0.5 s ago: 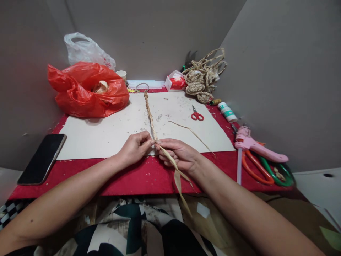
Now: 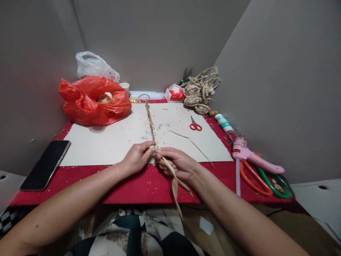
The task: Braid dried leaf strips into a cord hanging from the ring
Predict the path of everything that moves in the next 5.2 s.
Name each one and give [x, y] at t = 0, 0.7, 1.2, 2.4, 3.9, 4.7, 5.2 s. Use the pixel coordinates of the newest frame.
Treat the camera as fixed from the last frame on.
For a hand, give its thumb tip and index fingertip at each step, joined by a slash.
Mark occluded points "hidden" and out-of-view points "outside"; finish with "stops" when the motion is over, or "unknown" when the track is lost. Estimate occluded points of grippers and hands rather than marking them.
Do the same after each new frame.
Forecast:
braided dried leaf cord: [155, 138] [154, 137] [151, 139] [149, 137] [148, 139] [152, 141] [151, 141]
left hand: [154, 149]/[158, 150] [156, 147]/[156, 155] [154, 151]/[153, 155] [154, 152]/[149, 158] [148, 160]/[150, 164] [156, 152]/[151, 159] [157, 154]/[147, 159]
right hand: [157, 152]/[160, 158] [156, 150]/[160, 158] [153, 153]/[155, 163] [152, 159]/[153, 160] [146, 155]/[154, 160] [153, 158]/[155, 162] [157, 157]/[159, 164]

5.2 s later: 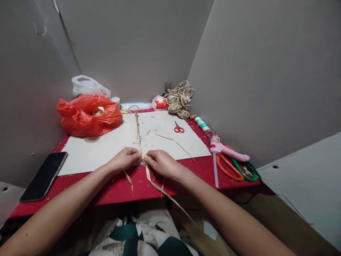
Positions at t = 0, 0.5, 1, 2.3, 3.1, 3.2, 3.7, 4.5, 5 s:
braided dried leaf cord: [140, 144] [138, 144] [133, 144] [131, 144] [136, 145] [137, 147] [141, 145] stops
left hand: [145, 154]/[138, 160] [142, 152]/[138, 161] [138, 154]/[133, 159] [137, 158]/[134, 162] [133, 178]/[137, 175] [140, 190]/[137, 197] [135, 153]/[136, 149] [144, 155]/[138, 161] [144, 156]/[140, 162]
right hand: [146, 158]/[148, 164] [140, 168]/[140, 171] [161, 152]/[161, 157] [133, 155]/[142, 162] [136, 160]/[137, 162] [138, 160]/[138, 161] [140, 157]/[141, 161] [143, 158]/[142, 162] [144, 162]/[146, 165]

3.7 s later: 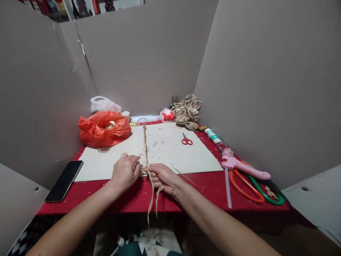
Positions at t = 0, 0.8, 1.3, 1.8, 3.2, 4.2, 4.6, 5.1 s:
left hand: [140, 164]/[142, 161] [149, 167]/[144, 172] [149, 167]/[145, 173] [148, 169]/[147, 173] [142, 186]/[135, 194] [145, 171]/[145, 177] stops
right hand: [145, 168]/[146, 172] [149, 169]/[148, 173] [149, 173]/[151, 177] [145, 193]/[150, 199] [142, 170]/[144, 175] [146, 172]/[146, 179] [149, 172]/[150, 178] [143, 182]/[144, 181]

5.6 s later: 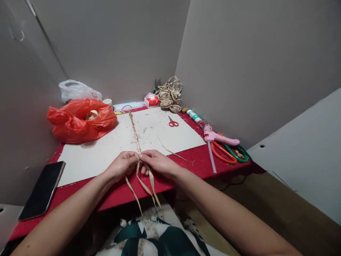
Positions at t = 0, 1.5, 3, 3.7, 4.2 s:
left hand: [143, 156]/[139, 163] [143, 158]/[141, 167] [143, 158]/[140, 165] [139, 167]/[137, 171] [147, 185]/[142, 194]
right hand: [140, 154]/[140, 162] [140, 161]/[141, 166] [149, 155]/[146, 156] [140, 159]/[144, 169] [142, 159]/[144, 165]

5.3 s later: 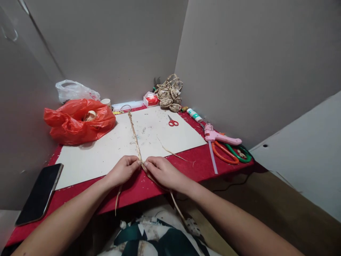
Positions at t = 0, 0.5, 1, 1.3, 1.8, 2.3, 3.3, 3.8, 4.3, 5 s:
left hand: [144, 162]/[142, 170] [144, 163]/[141, 170] [144, 162]/[140, 168] [143, 166]/[142, 172] [141, 179]/[141, 177] [142, 157]/[140, 166] [143, 162]/[140, 171] [145, 163]/[140, 170] [141, 167]/[138, 175] [138, 162]/[137, 169]
right hand: [145, 163]/[146, 172] [142, 180]/[142, 183] [144, 158]/[144, 165] [141, 162]/[149, 171] [138, 165]/[145, 171] [141, 165]/[142, 169] [143, 180]/[142, 180] [144, 161]/[145, 171] [142, 164]/[147, 175] [143, 165]/[144, 172]

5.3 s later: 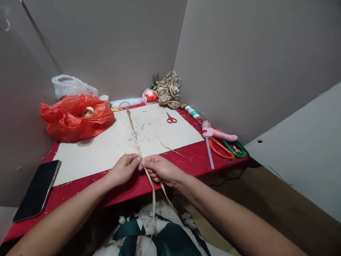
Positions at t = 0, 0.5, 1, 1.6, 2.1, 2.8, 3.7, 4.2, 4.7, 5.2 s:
braided dried leaf cord: [138, 146] [139, 146] [138, 145] [135, 144] [122, 129] [120, 122] [112, 133] [107, 136] [109, 139] [113, 138]
left hand: [144, 158]/[141, 170] [145, 160]/[140, 169] [146, 160]/[142, 169] [138, 157]/[134, 165] [121, 140]/[120, 147] [116, 136]/[119, 142] [101, 133]/[106, 136] [100, 134]/[104, 140] [104, 134]/[107, 140] [96, 132]/[100, 140]
right hand: [141, 160]/[142, 169] [148, 163]/[149, 168] [140, 182]/[143, 185] [129, 128]/[130, 129] [124, 100]/[123, 102] [131, 86]/[131, 88] [114, 136]/[110, 130] [105, 143]/[104, 134] [109, 136]/[111, 140] [115, 130]/[118, 135]

